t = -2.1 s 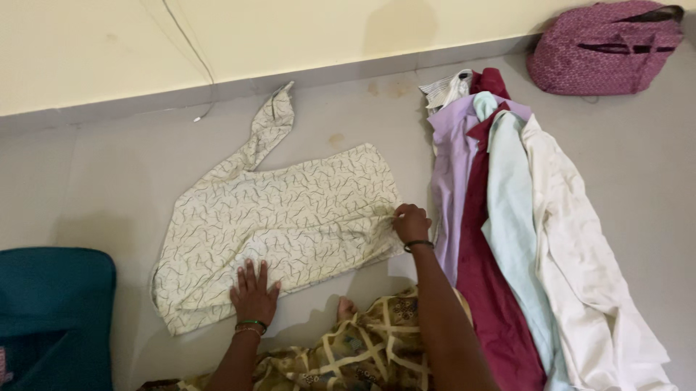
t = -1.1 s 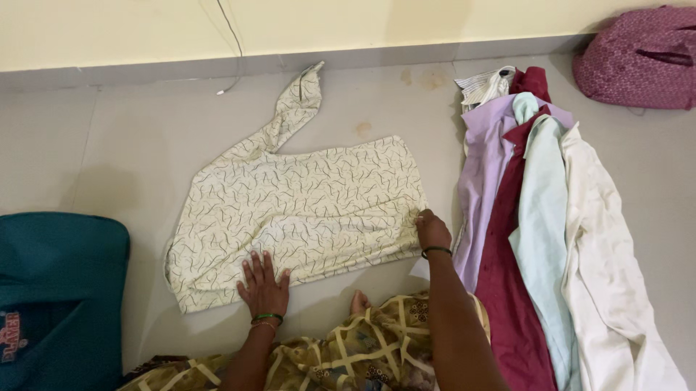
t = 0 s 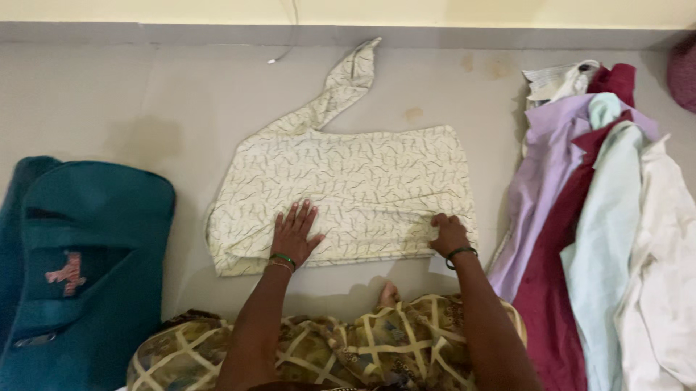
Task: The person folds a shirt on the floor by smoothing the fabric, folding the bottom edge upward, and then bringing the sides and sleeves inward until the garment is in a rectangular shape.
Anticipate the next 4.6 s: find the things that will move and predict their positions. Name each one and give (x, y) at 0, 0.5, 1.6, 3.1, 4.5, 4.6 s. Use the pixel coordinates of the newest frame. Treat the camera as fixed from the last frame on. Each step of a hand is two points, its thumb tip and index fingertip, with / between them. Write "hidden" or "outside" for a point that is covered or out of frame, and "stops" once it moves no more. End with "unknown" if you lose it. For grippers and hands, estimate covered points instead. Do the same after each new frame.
left hand: (325, 237)/(316, 207) (344, 255)/(337, 227) (351, 245)/(350, 225) (325, 223)/(310, 199) (272, 141)/(263, 141) (270, 138)/(266, 136)
right hand: (430, 244)/(435, 224) (426, 241)/(432, 220) (400, 229)/(396, 216) (385, 211)/(406, 190) (433, 150)/(431, 148) (440, 157)/(435, 151)

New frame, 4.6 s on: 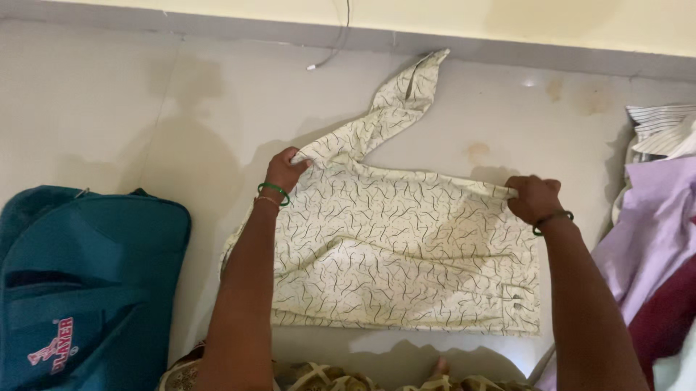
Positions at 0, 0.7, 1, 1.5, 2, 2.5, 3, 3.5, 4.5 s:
cream patterned long-sleeved shirt: (394, 248) (378, 273) (382, 279) (382, 279) (386, 278) (374, 280) (369, 274) (377, 271) (358, 252)
left hand: (311, 162)/(305, 158) (264, 309)/(274, 301) (250, 249)/(246, 243) (253, 220)/(249, 220) (261, 219)/(244, 203) (261, 228)/(245, 211) (256, 221)/(238, 210) (265, 243)/(236, 224) (260, 247)/(261, 234)
right hand: (514, 201)/(508, 192) (540, 289)/(526, 275) (501, 274)/(495, 252) (433, 268)/(431, 253) (423, 262)/(432, 241) (428, 268)/(443, 238) (504, 267)/(530, 247) (443, 224)/(460, 203) (359, 129)/(362, 120)

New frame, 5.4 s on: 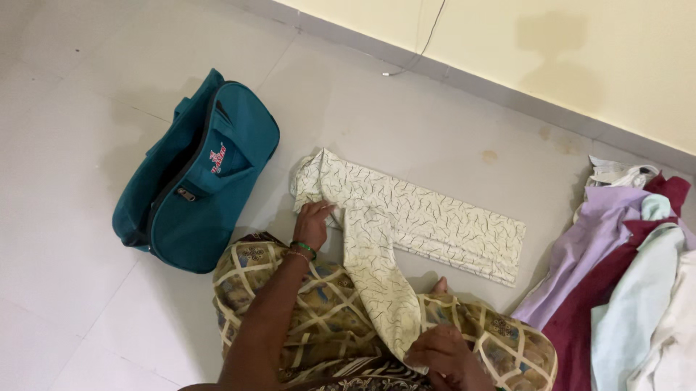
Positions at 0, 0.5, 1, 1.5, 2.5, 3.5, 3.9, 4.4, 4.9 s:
left hand: (320, 221)/(331, 208) (335, 213)/(339, 212) (327, 215)/(332, 217) (323, 223)/(335, 215) (323, 213)/(325, 210) (332, 217)/(341, 208) (337, 212)/(338, 209) (342, 188)/(344, 187) (344, 189)/(344, 189)
right hand: (424, 362)/(414, 362) (423, 357)/(412, 357) (462, 348)/(453, 350) (448, 347)/(447, 349) (506, 322)/(508, 308) (486, 334)/(485, 320) (496, 327)/(496, 318) (521, 317)/(520, 308) (554, 288)/(554, 285)

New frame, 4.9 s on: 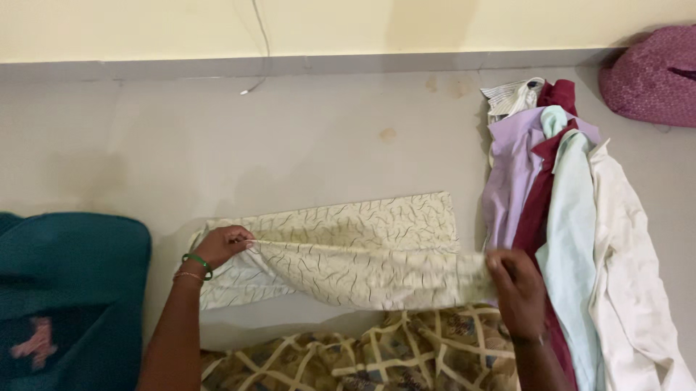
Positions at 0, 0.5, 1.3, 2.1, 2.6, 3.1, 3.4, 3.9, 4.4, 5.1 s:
left hand: (251, 245)/(251, 244) (256, 231)/(256, 218) (253, 216)/(249, 215) (250, 214)/(249, 209) (330, 248)/(320, 223) (324, 277)/(310, 243) (316, 281)/(320, 260) (306, 284)/(313, 270) (362, 243)/(357, 221) (246, 220)/(228, 201)
right hand: (492, 263)/(491, 259) (442, 208)/(447, 200) (424, 205)/(430, 191) (317, 279)/(315, 273) (364, 228)/(365, 212) (458, 224)/(450, 207) (451, 217)/(446, 211) (465, 229)/(457, 220) (397, 221)/(406, 200) (392, 223)/(403, 199)

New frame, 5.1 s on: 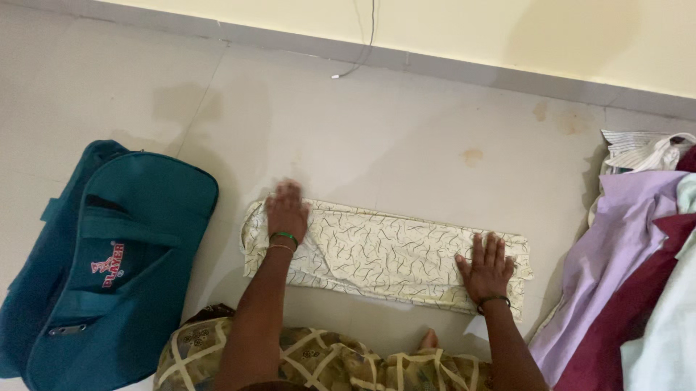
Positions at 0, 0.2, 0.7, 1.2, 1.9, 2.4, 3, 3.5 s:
cream patterned long-sleeved shirt: (386, 255) (386, 253) (377, 252) (375, 256) (369, 253) (367, 253) (370, 252) (374, 252)
left hand: (312, 206)/(301, 183) (330, 216)/(319, 190) (337, 235)/(329, 210) (333, 234)/(322, 209) stops
right hand: (458, 256)/(479, 234) (457, 255)/(478, 234) (456, 257)/(478, 235) (457, 260)/(480, 238) (353, 242)/(370, 214) (412, 247)/(437, 223) (465, 252)/(495, 236) (466, 251)/(499, 237)

